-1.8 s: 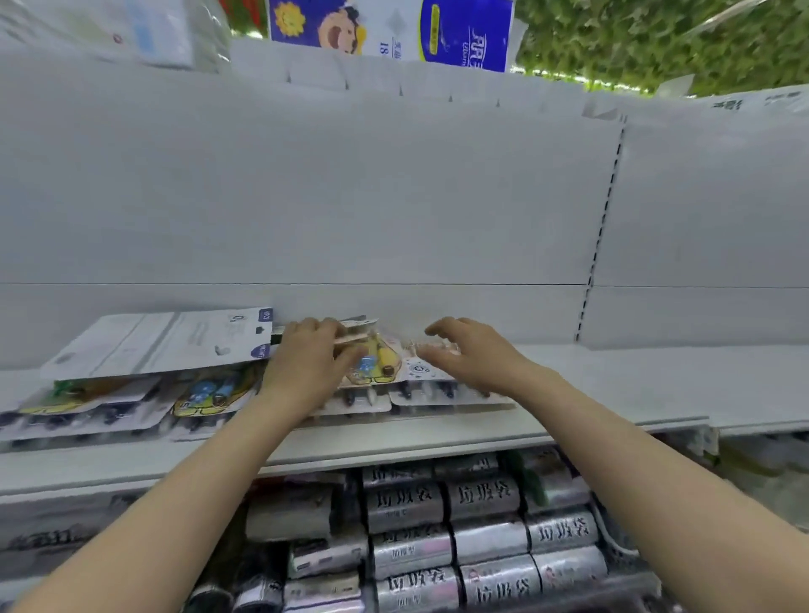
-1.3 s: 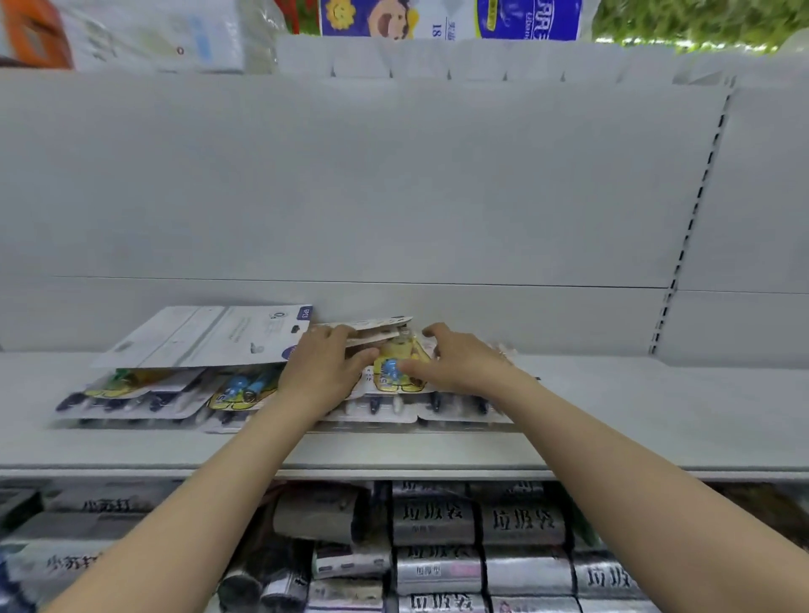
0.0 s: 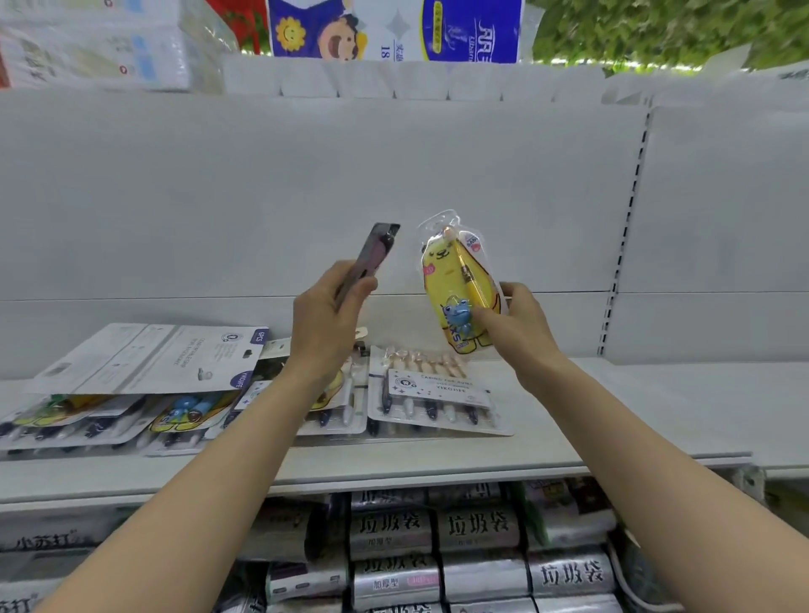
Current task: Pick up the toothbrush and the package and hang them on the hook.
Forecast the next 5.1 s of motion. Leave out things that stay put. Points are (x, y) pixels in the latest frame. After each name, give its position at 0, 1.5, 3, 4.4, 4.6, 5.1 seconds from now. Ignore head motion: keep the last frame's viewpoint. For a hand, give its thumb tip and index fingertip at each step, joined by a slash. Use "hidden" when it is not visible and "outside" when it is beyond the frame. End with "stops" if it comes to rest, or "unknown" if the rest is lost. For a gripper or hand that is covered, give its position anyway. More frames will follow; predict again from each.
bear pack with yellow toothbrush: (458, 286) outside outside outside outside outside
slim pink and green toothbrush pack: (369, 259) outside outside outside outside outside
left hand: (372, 277)/(374, 279) outside outside outside outside outside
right hand: (474, 306)/(488, 287) outside outside outside outside outside

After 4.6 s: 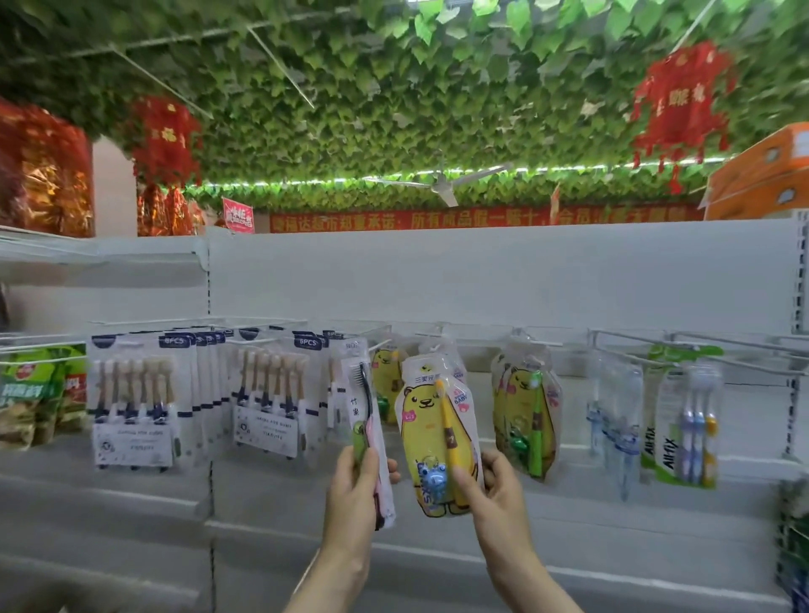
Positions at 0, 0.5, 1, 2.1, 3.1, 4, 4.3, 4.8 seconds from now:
bear pack with yellow toothbrush: (437, 436) (430, 424) (434, 406) stops
slim pink and green toothbrush pack: (368, 430) (371, 414) (389, 414) (397, 466) outside outside outside outside
left hand: (374, 447)/(386, 448) (376, 438)/(387, 437) (392, 437)/(399, 432) (403, 496)/(408, 490) outside outside outside outside
right hand: (449, 469)/(459, 458) (440, 452)/(451, 444) (435, 438)/(446, 431) (439, 451)/(446, 441) outside outside outside outside

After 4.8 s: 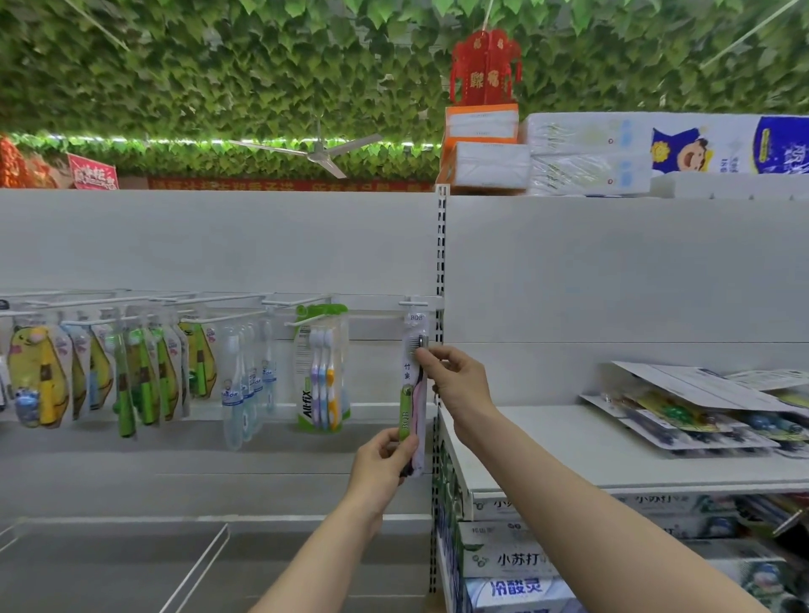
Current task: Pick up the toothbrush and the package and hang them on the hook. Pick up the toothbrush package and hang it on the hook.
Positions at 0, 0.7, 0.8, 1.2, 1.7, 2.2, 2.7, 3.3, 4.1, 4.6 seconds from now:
slim pink and green toothbrush pack: (413, 392) (413, 367) stops
left hand: (416, 436)/(419, 440) (415, 402)/(419, 405) (413, 399)/(417, 401) (413, 400)/(400, 396) (590, 420)/(555, 377) outside outside outside outside outside
right hand: (418, 351)/(418, 355) (416, 340)/(418, 341) (415, 340)/(418, 340) (422, 341)/(427, 341) (635, 405)/(622, 370) outside outside outside outside outside

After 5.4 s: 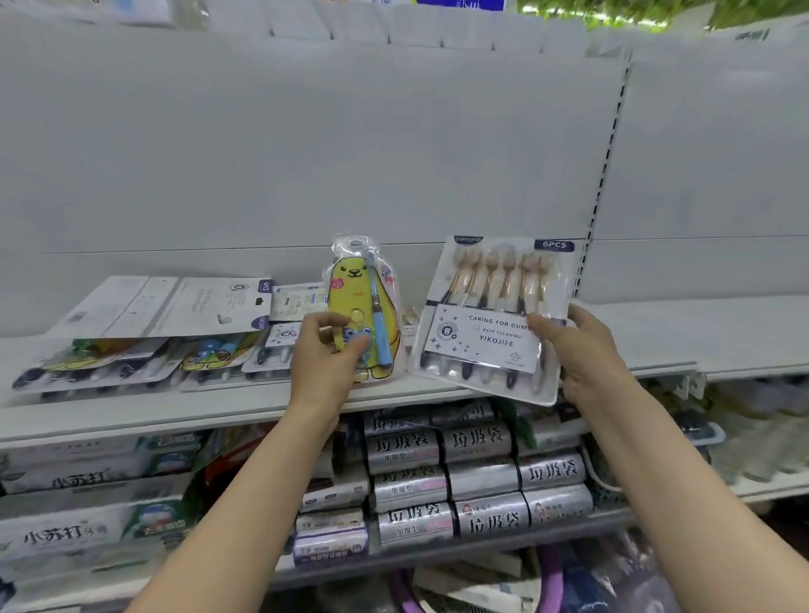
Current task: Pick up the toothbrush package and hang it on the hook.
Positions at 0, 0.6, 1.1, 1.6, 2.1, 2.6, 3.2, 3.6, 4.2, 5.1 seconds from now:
bear pack with blue toothbrush: (362, 310) (213, 350) outside hidden hidden hidden hidden hidden hidden hidden
six-piece toothbrush pack: (493, 319) (431, 288) outside hidden hidden hidden hidden hidden outside outside
left hand: (368, 336)/(348, 320) (212, 420)/(194, 386) unknown
right hand: (527, 319)/(536, 308) (471, 325)/(486, 292) outside unknown

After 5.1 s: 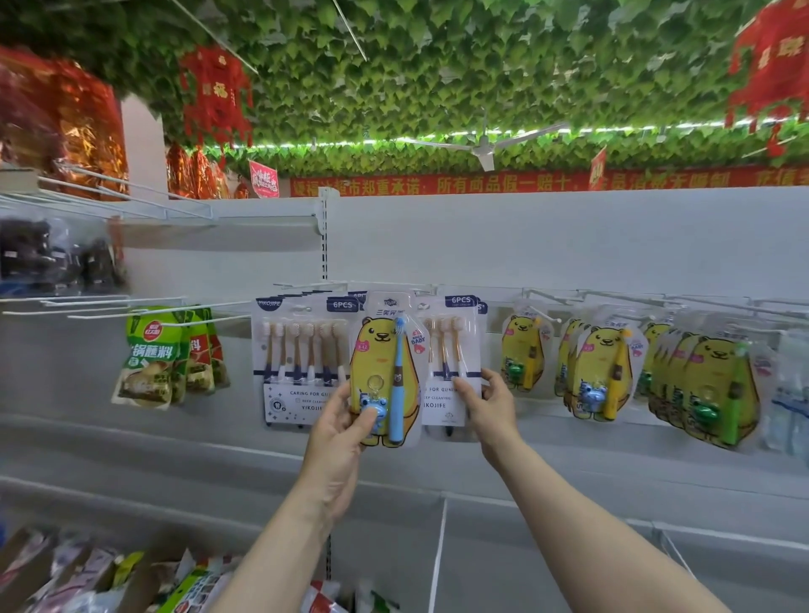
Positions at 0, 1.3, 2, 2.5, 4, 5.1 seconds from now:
bear pack with yellow toothbrush: (603, 368) (603, 368) (603, 368) (603, 368) (625, 360) (675, 383)
bear pack with blue toothbrush: (386, 370) (645, 429) (595, 410) (611, 451) (568, 401) (570, 415)
six-piece toothbrush pack: (436, 369) (420, 360) stops
left hand: (379, 411)/(371, 379) (636, 472)/(617, 456) (591, 454)/(574, 437) (605, 498)/(588, 486) (570, 440)/(555, 428) (572, 460)/(557, 445)
right hand: (456, 379)/(471, 368) (682, 378)/(679, 379) (624, 366)/(620, 365) (637, 407)/(637, 410) (634, 347)/(643, 341) (670, 363)/(668, 360)

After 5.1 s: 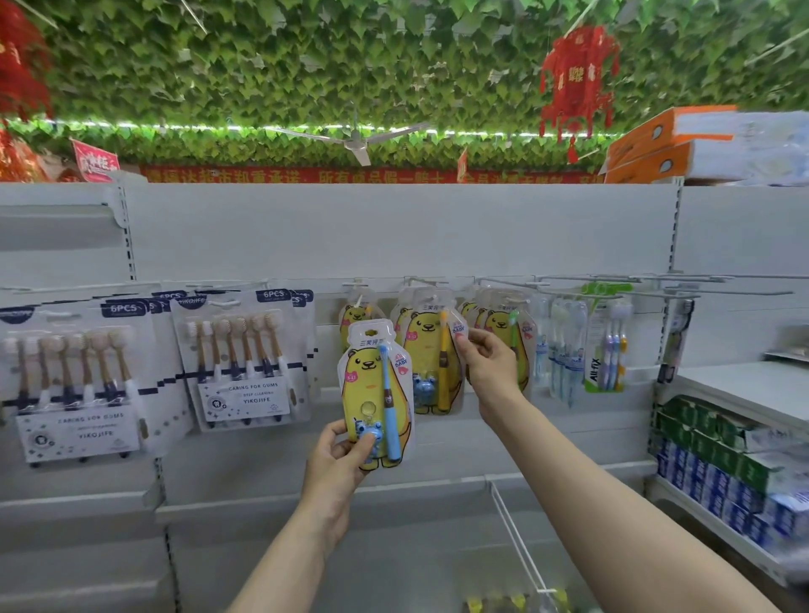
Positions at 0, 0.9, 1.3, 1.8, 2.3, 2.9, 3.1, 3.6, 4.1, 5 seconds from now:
bear pack with yellow toothbrush: (432, 354) (368, 377) (364, 366) (359, 356) (362, 348) stops
bear pack with blue toothbrush: (375, 396) (309, 409) (309, 392) (307, 392) (355, 392) (430, 363) (431, 365) (432, 359) (426, 353) (418, 344)
left hand: (376, 438)/(365, 427) (305, 459)/(295, 444) (307, 440)/(299, 424) (305, 439)/(296, 425) (352, 435)/(342, 423) (426, 404)/(415, 390) (428, 406)/(416, 392) (430, 396)/(417, 384) (426, 386)/(416, 375) (418, 373)/(411, 363)
right hand: (458, 337)/(458, 334) (396, 348)/(394, 347) (386, 344)/(386, 343) (380, 335)/(381, 336) (393, 336)/(385, 346) (452, 319)/(456, 318) (454, 326)/(456, 324) (452, 319)/(455, 318) (444, 315)/(444, 315) (435, 312)/(436, 314)

